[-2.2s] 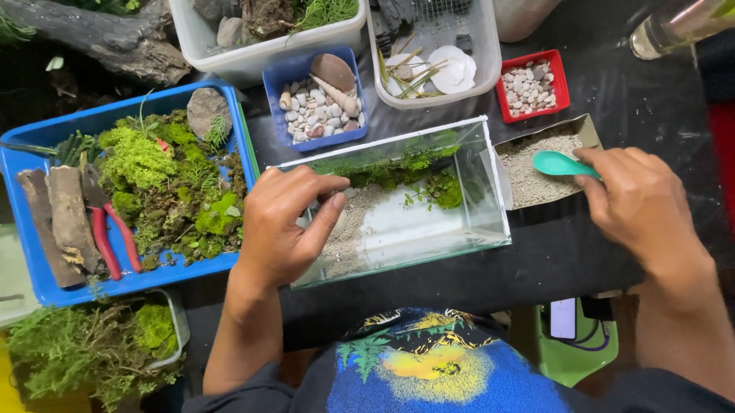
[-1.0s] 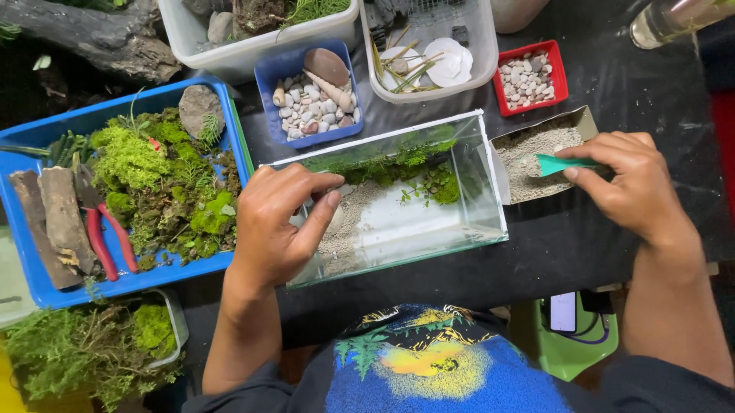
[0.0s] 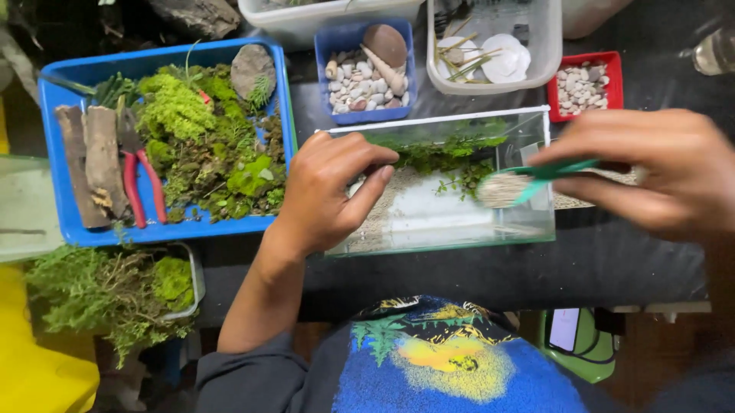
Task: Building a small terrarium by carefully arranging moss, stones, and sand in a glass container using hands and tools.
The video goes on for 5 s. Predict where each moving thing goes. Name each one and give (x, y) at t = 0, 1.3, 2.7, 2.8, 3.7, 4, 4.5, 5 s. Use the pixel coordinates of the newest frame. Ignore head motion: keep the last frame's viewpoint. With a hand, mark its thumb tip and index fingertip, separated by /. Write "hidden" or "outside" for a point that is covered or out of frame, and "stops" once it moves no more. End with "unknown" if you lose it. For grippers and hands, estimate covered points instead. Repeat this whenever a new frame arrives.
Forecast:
teal plastic spoon: (537, 178) hidden (588, 166) (583, 174) (612, 168) (620, 167) (644, 150) (507, 166)
right hand: (554, 194)/(528, 163) (434, 188)/(405, 181) (620, 164)/(605, 157) (604, 167)/(597, 165) (631, 162)/(620, 157) (640, 162)/(630, 155) (669, 141)/(648, 134) (533, 149)/(506, 148)

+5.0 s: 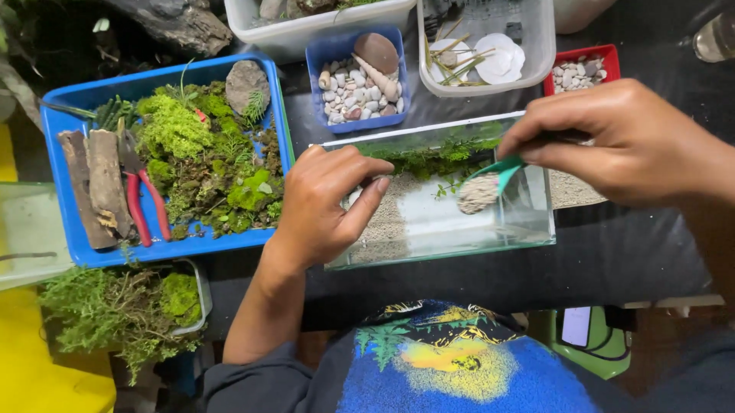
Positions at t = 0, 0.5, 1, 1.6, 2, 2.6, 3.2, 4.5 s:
teal plastic spoon: (503, 172) (435, 200) (430, 195) (433, 207) (445, 209) (431, 216) (405, 219) (549, 140)
right hand: (528, 154)/(502, 154) (451, 181)/(432, 183) (464, 178)/(431, 186) (467, 191)/(444, 195) (482, 195)/(468, 199) (456, 194)/(444, 198) (440, 201)/(425, 204) (615, 151)/(588, 130)

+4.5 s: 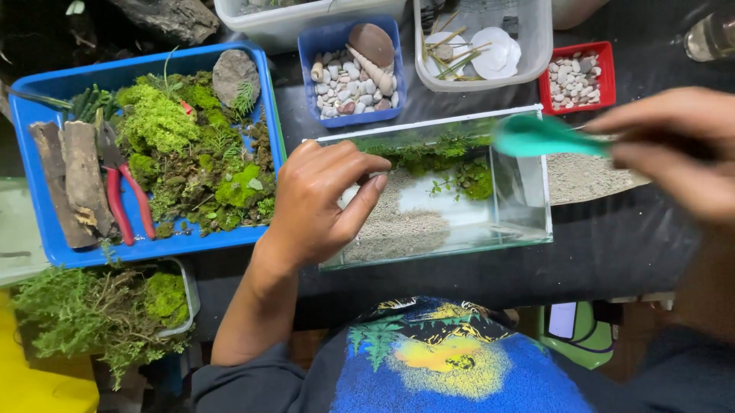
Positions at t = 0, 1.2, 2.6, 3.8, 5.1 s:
teal plastic spoon: (549, 138) (581, 161) (578, 159) (599, 168) (587, 168)
round green moss clump: (473, 180) hidden (425, 208) (393, 217) (393, 217)
left hand: (383, 175)/(385, 175) (458, 176)/(463, 184) (393, 207)/(396, 204) (399, 173)/(396, 146) (392, 133)/(389, 134)
right hand: (614, 149)/(588, 127) (608, 177)/(602, 165) (607, 173)/(600, 165) (632, 178)/(628, 167) (617, 172)/(614, 168)

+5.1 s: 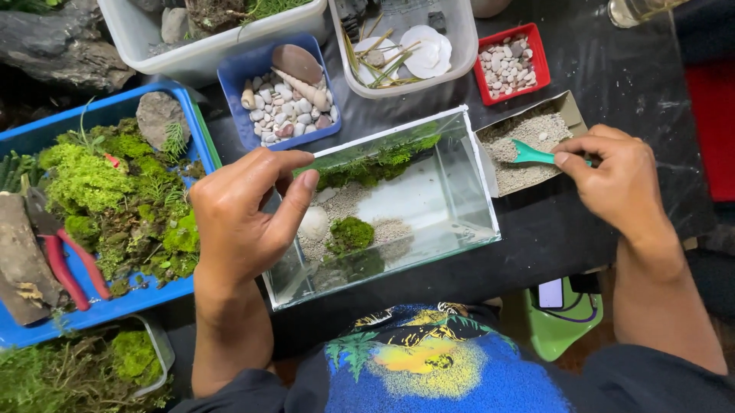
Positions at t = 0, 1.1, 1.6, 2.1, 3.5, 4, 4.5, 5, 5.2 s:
teal plastic spoon: (533, 154) (473, 166) (430, 179) (412, 183) (565, 144) (570, 141) (540, 146) (528, 150) (538, 147)
right hand: (561, 154)/(557, 150) (500, 144)/(495, 139) (487, 160)/(484, 172) (429, 173)/(442, 176) (604, 143)/(594, 139) (614, 143)/(600, 139) (571, 149)/(560, 144) (557, 151)/(550, 140) (570, 149)/(563, 141)

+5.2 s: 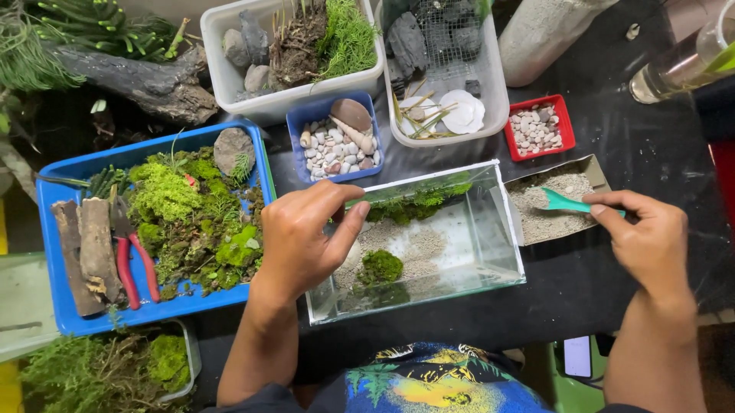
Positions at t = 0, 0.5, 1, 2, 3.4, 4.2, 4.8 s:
teal plastic spoon: (565, 203) (591, 199) (568, 187) (444, 213) (591, 200) (552, 203) (584, 194)
right hand: (596, 207)/(589, 199) (622, 201)/(613, 190) (605, 179)/(589, 167) (466, 207)/(462, 204) (636, 201)/(623, 195) (583, 204)/(579, 196) (617, 195)/(614, 185)

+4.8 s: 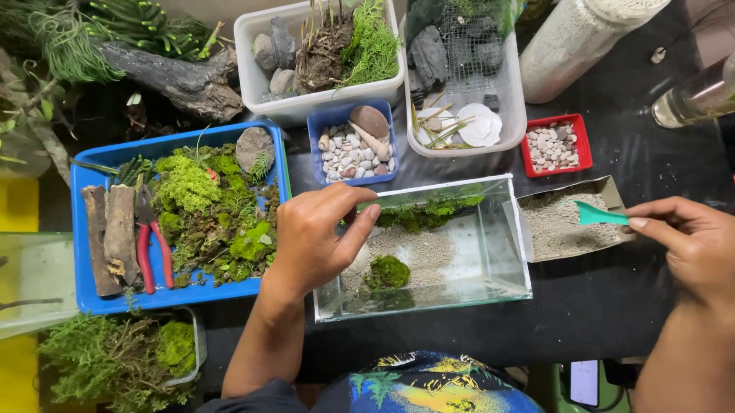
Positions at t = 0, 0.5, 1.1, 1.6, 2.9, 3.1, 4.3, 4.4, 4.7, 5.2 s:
teal plastic spoon: (598, 215) (611, 205) (493, 214) (481, 215) (416, 235) (423, 248) (538, 196) (566, 190) (603, 212) (570, 222)
right hand: (633, 217)/(630, 207) (650, 206)/(648, 189) (528, 203)/(521, 200) (516, 209)/(510, 207) (442, 223)/(445, 235) (441, 232)/(447, 246) (603, 189)/(598, 175) (631, 190)/(628, 176) (648, 209)/(644, 202) (609, 222)/(601, 217)

